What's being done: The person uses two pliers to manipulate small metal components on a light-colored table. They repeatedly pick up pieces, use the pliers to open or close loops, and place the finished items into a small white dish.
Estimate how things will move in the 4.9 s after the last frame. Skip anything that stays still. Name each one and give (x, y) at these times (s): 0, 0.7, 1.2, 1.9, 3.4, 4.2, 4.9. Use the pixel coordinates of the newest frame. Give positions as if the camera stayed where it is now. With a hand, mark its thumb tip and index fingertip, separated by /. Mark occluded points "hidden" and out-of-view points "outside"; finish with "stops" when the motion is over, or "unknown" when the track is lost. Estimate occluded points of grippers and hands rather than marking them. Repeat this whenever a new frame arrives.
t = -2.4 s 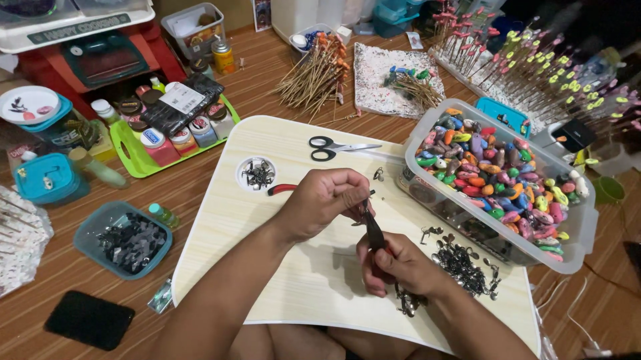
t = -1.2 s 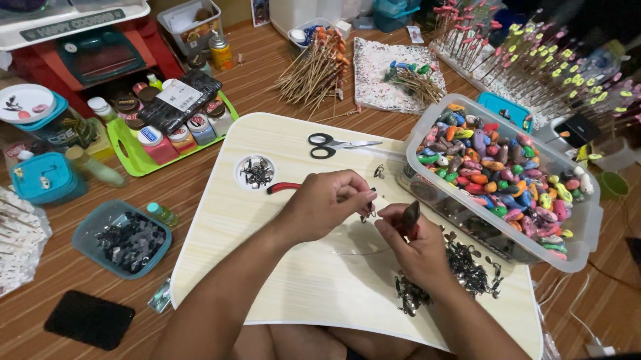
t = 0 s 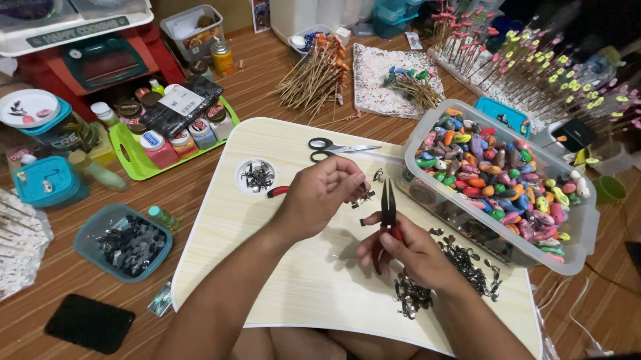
red-handled long-nose pliers: (389, 228) (375, 238) (382, 238) (380, 236) (424, 207) (414, 218) (446, 205)
small metal swivel with spinner blade: (362, 195) (364, 201) (374, 200) (370, 202) (367, 201) (368, 201) (400, 218)
left hand: (360, 176)/(362, 176) (364, 180)/(368, 180) (369, 191)/(377, 193) (369, 186)/(377, 192) (366, 193)/(369, 190) (370, 193)/(368, 183) (390, 221)/(393, 211)
right hand: (385, 234)/(369, 220) (379, 248)/(359, 242) (384, 254)/(366, 259) (381, 251)/(368, 259) (422, 216)/(416, 190) (407, 222)/(404, 207) (416, 209)/(413, 211)

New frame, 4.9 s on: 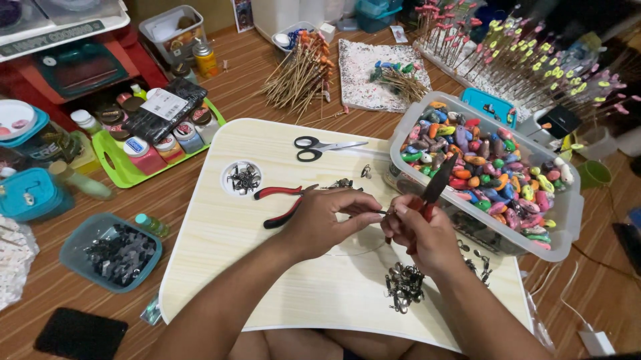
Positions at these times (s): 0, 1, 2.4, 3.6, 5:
red-handled long-nose pliers: (430, 198) (400, 191) (404, 192) (425, 181) (391, 214)
left hand: (374, 217)/(377, 207) (261, 164)/(258, 169) (344, 202)/(341, 191) (364, 187)/(368, 173) (349, 221)/(356, 193)
right hand: (401, 203)/(398, 206) (384, 206)/(382, 195) (395, 201)/(388, 190) (413, 186)/(412, 178) (372, 223)/(373, 225)

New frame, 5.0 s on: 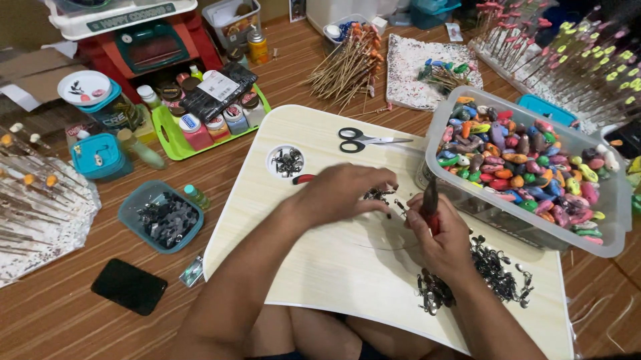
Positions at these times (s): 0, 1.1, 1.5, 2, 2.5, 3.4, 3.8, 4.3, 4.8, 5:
red-handled long-nose pliers: (430, 208) (466, 225) (461, 223) (419, 213) (396, 224) (411, 219) (415, 222) (406, 224) (403, 230) (403, 231)
pliers with curved red-and-black handles: (303, 179) (397, 200) (394, 199) (347, 166) (353, 174) (371, 180) (371, 180) (367, 177) (354, 177) (354, 179)
small metal swivel with spinner blade: hidden (434, 202) (428, 203) (382, 168) (387, 179) (402, 184) (405, 186) (400, 181) (387, 183) (387, 185)
left hand: (385, 209)/(396, 181) (393, 212)/(389, 218) (396, 209)/(386, 214) (361, 170)/(340, 176) (368, 179)/(345, 184) (388, 184)/(362, 185) (388, 185)/(364, 182) (383, 181)/(360, 179) (373, 181)/(346, 177) (375, 184)/(347, 179)
right hand: (408, 214)/(408, 216) (438, 210)/(436, 219) (434, 208)/(434, 215) (415, 222)/(411, 189) (394, 241)/(398, 190) (410, 233)/(409, 190) (417, 233)/(409, 191) (399, 235)/(411, 184) (404, 242)/(400, 194) (404, 240)/(395, 195)

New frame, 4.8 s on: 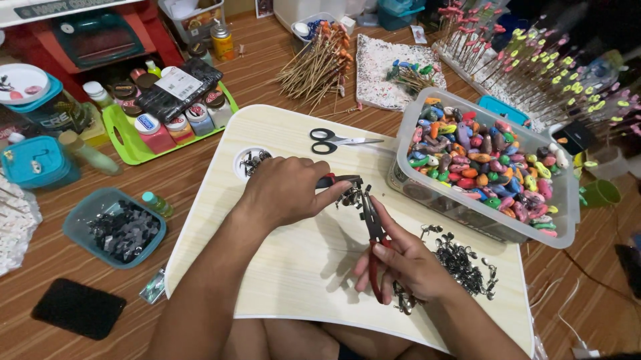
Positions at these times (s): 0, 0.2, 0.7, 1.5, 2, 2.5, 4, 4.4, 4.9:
red-handled long-nose pliers: (376, 232) (376, 233) (379, 231) (399, 246) (404, 221) (392, 227) (422, 190) (419, 188) (416, 213)
pliers with curved red-and-black handles: (325, 181) (326, 184) (330, 185) (325, 182) (326, 195) (322, 195) (307, 173) stops
small metal swivel with spinner blade: (359, 186) (359, 188) (362, 188) (360, 183) (359, 203) (356, 204) (383, 201) (387, 200) (384, 192)
left hand: (345, 184)/(318, 180) (347, 187)/(318, 183) (352, 189)/(323, 188) (348, 183)/(317, 187) (350, 201)/(318, 199) (346, 202)/(315, 199) (370, 180)/(370, 178) (382, 208)/(380, 199) (379, 202)/(394, 187)
right hand: (377, 244)/(372, 196) (377, 242)/(367, 197) (368, 254)/(367, 195) (403, 269)/(376, 239) (396, 230)/(383, 213) (383, 238)/(376, 203) (404, 193)/(398, 192) (400, 198)/(395, 197) (418, 226)/(405, 202)

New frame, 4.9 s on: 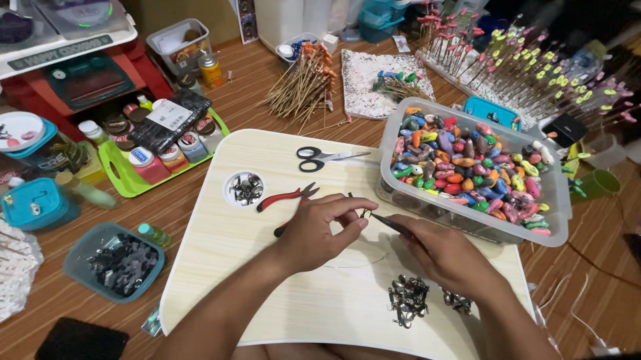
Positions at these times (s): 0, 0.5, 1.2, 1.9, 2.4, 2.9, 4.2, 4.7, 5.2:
red-handled long-nose pliers: (403, 230) (401, 233) (397, 237) (389, 234) (390, 237) (393, 233) (394, 204) (395, 210) (389, 214)
small metal swivel with spinner blade: (367, 213) (365, 215) (361, 219) (354, 215) (357, 218) (356, 213) hidden hidden hidden
left hand: (361, 225)/(375, 209) (359, 226)/(376, 210) (358, 227)/(374, 216) (351, 224)/(367, 214) (355, 228)/(370, 218) (352, 220)/(368, 208) (288, 196)/(291, 188) (338, 215)/(338, 199) (343, 215)/(343, 204)
right hand: (406, 243)/(391, 220) (407, 247)/(387, 222) (400, 250)/(385, 230) (387, 249)/(381, 236) (389, 250)/(385, 236) (394, 246)/(383, 227) (385, 217)/(381, 209) (380, 217)/(382, 206) (377, 220)/(377, 206)

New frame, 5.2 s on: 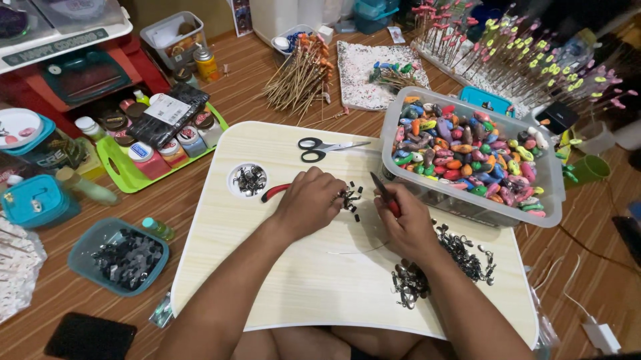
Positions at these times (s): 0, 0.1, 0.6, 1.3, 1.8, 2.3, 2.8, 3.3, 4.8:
red-handled long-nose pliers: (388, 199) (389, 198) (385, 201) (384, 201) (388, 211) (403, 212) (409, 207) (410, 207) (402, 223)
pliers with curved red-and-black handles: (275, 191) (275, 191) (275, 191) (275, 191) (275, 191) (275, 191) (275, 191) (309, 191) (337, 203)
small metal swivel with spinner blade: hidden hidden hidden (334, 191) (366, 193) (374, 195) (378, 193) (379, 195) (376, 206)
left hand: (342, 201)/(342, 191) (331, 192)/(334, 184) (337, 201)/(334, 198) (336, 189)/(336, 191) (361, 191)/(359, 193) (367, 207)/(364, 201) (333, 216)/(326, 195) (307, 211)/(290, 175) (343, 217)/(342, 214)
right hand: (376, 205)/(376, 191) (378, 204)/(376, 192) (375, 205)/(374, 192) (376, 205)/(373, 193) (366, 213)/(369, 208) (378, 204)/(380, 204) (386, 201)/(388, 202) (388, 201)/(389, 203) (379, 211)/(382, 218)

